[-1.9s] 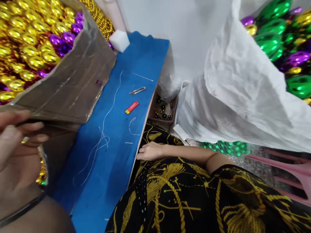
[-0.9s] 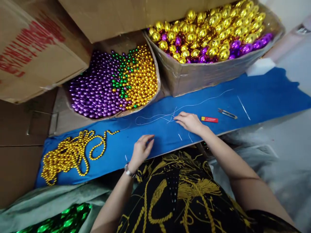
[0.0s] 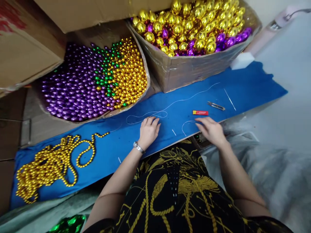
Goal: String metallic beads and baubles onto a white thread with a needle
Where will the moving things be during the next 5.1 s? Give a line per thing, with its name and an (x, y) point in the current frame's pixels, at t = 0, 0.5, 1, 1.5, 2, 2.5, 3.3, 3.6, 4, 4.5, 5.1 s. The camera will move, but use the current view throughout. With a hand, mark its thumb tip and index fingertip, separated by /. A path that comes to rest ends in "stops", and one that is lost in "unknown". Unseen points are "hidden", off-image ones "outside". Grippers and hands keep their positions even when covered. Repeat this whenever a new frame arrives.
long metal needle: (230, 100) (230, 100) (232, 97) (227, 91) (157, 116) (151, 124) (146, 132) (146, 132) (144, 130) (178, 91) (147, 139)
long white thread: (163, 112) (163, 112) (163, 112) (163, 112) (153, 114) (151, 113) (151, 114) (150, 114) (150, 114) (165, 109) (163, 114)
short white thread scrap: (185, 124) (225, 125) hidden hidden hidden hidden hidden hidden hidden hidden hidden
left hand: (159, 124)/(159, 119) (161, 126)/(161, 122) (163, 134)/(164, 128) (167, 138)/(169, 131) (146, 134)/(149, 130) (147, 137)/(147, 133) (148, 138)/(149, 134) (148, 138)/(149, 134) (145, 139)/(148, 132) (134, 140)/(139, 131) (138, 145)/(140, 140)
right hand: (198, 124)/(195, 119) (233, 125)/(233, 123) (239, 108)/(235, 108) (226, 103)/(225, 104) (159, 117)/(158, 116) (153, 126)/(154, 128) (150, 134)/(150, 138) (149, 134)/(149, 138) (147, 132)/(147, 133) (176, 95)/(176, 93) (153, 134)/(150, 136)

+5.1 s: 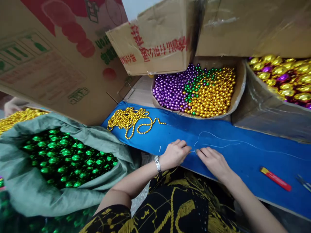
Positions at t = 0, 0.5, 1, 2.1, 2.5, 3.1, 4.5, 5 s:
long metal needle: (193, 151) (206, 138) (219, 142) (226, 125) (217, 126) (233, 128) (274, 127) (279, 129)
long white thread: (219, 142) (234, 138) (246, 137) (245, 137) (240, 137) (260, 140) (279, 144) (286, 144)
small green bead: hidden hidden (197, 93) (208, 99) (206, 107) (240, 140) (280, 144) (283, 146)
left hand: (188, 150)/(190, 147) (181, 103)/(183, 103) (194, 96)/(194, 99) (207, 96)/(210, 94) (207, 106)/(209, 103) (262, 92)/(258, 93) (306, 85)/(301, 82) outside
right hand: (204, 152)/(198, 151) (220, 149)/(216, 145) (226, 152)/(222, 147) (233, 141)/(229, 136) (228, 142)/(226, 136) (242, 144)/(240, 141) (281, 152)/(277, 148) (287, 155)/(282, 150)

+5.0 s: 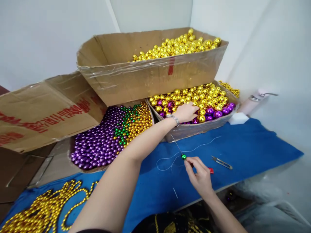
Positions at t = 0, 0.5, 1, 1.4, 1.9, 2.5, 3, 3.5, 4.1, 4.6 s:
long metal needle: (177, 146) (177, 145) (160, 157) (156, 162) (158, 169) (154, 165) (142, 168) (146, 165) (142, 167) (139, 171)
long white thread: (187, 151) (186, 152) (173, 158) (169, 161) (170, 160) (165, 166) (167, 165) stops
small green bead: (184, 157) (183, 158) (168, 168) (163, 172) (162, 174) (158, 180) (152, 181) (156, 180) (153, 180) (152, 184)
gold bauble: hidden (165, 124) (140, 146) (133, 157) (141, 171) (147, 184) (140, 181) (144, 180) (142, 179) (140, 183)
left hand: (196, 115)/(198, 112) (164, 119)/(164, 118) (145, 138)/(144, 135) (141, 149)/(142, 144) (144, 174)/(143, 160) (111, 202)/(114, 186) (63, 210)/(65, 202) (113, 153)/(117, 152) (125, 162)/(130, 158) (124, 168)/(128, 161)
right hand: (188, 163)/(184, 161) (186, 165)/(183, 163) (172, 175)/(168, 173) (168, 179)/(164, 177) (166, 178)/(163, 176) (160, 185)/(160, 184) (155, 186)/(154, 187) (159, 186)/(158, 185) (157, 186)/(155, 185) (157, 189)/(154, 188)

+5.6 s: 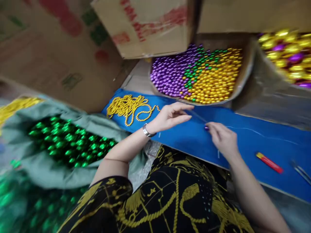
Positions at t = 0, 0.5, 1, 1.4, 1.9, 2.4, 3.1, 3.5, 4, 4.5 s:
long metal needle: (198, 117) (192, 119) (186, 121) (175, 132) (180, 132) (186, 136) (187, 122) (197, 119) (211, 116) (213, 115)
long white thread: (248, 129) (229, 129) (213, 129) (224, 129) (235, 128) (233, 129) (249, 129) (258, 126) (270, 131) (270, 132)
small purple bead: (207, 128) (203, 134) (200, 139) stops
large green bauble: hidden hidden (94, 141) (148, 117) (163, 121) (174, 130) (195, 131) (205, 129) (219, 128) (219, 126)
small gold bead: hidden hidden hidden hidden hidden hidden hidden hidden (212, 86) (210, 103)
left hand: (189, 115)/(191, 108) (107, 149)/(104, 147) (105, 139)/(97, 137) (142, 116)/(149, 110) (160, 120)/(164, 114) (173, 136)/(175, 120) (179, 114)/(183, 105) (207, 90)/(208, 88) (212, 90)/(213, 87) (209, 103)/(212, 100)

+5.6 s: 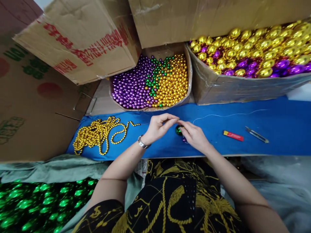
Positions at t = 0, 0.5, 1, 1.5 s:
long metal needle: (178, 122) (194, 119) (228, 125) (285, 133)
long white thread: (216, 116) (241, 120) (248, 113) (255, 106)
small green bead: hidden (201, 135) (214, 110) (214, 110)
gold bauble: hidden (192, 140) (204, 113) (204, 113)
large green bauble: (179, 130) (190, 132) (183, 120) (192, 119)
left hand: (177, 120)/(179, 120) (196, 135)/(198, 127) (185, 125)/(188, 117) (191, 124)/(198, 113)
right hand: (182, 128)/(177, 123) (200, 118)/(192, 117) unknown

